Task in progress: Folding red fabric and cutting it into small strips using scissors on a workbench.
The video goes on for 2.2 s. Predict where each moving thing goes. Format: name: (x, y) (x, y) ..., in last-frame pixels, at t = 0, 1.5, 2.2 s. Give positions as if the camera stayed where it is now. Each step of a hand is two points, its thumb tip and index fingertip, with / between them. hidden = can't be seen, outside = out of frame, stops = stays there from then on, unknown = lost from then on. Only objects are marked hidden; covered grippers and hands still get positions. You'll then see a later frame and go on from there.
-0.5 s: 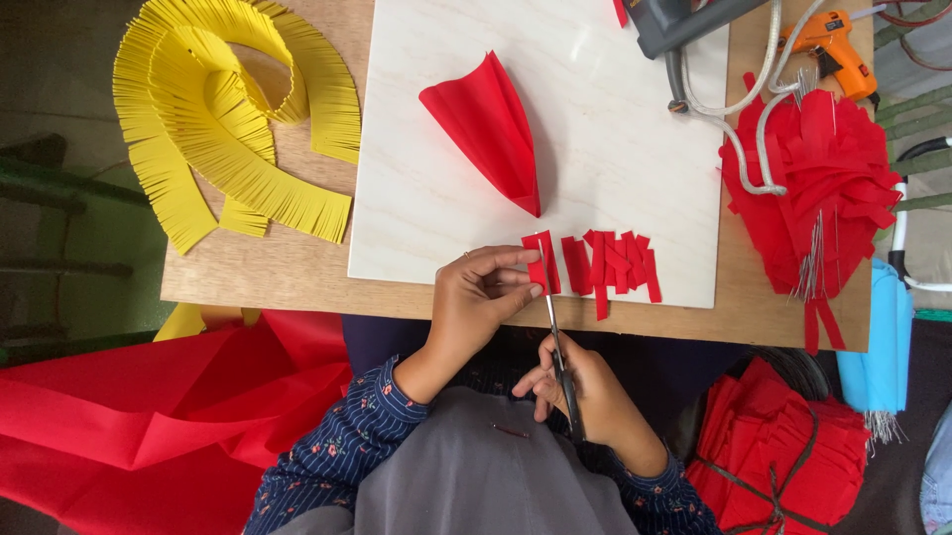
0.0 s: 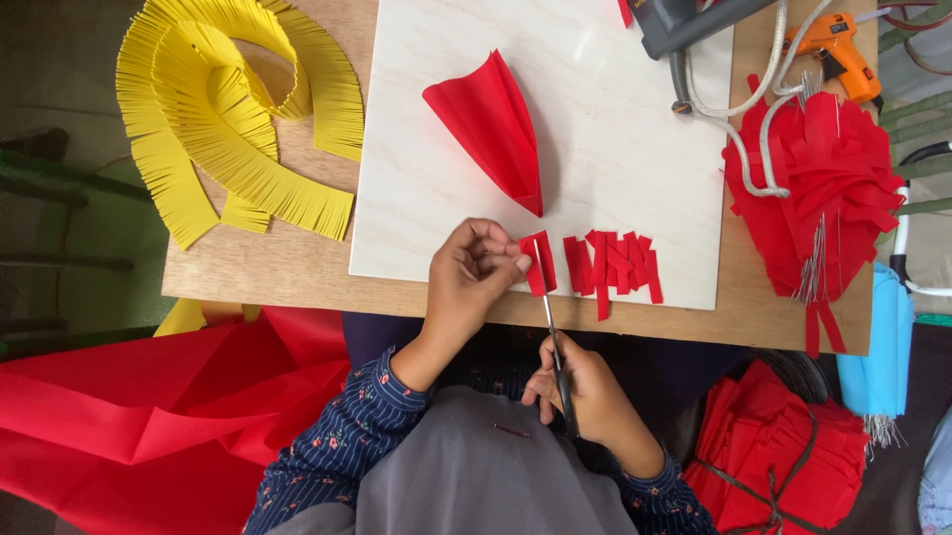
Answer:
black-handled scissors: (555, 346) (472, 322) (473, 295)
small folded red fabric piece: (535, 263) (436, 258) (403, 236)
left hand: (525, 263)/(507, 246) (426, 251)/(398, 235) (395, 227)/(372, 205)
right hand: (528, 374)/(551, 374) (452, 358)/(469, 353) (455, 325)/(468, 333)

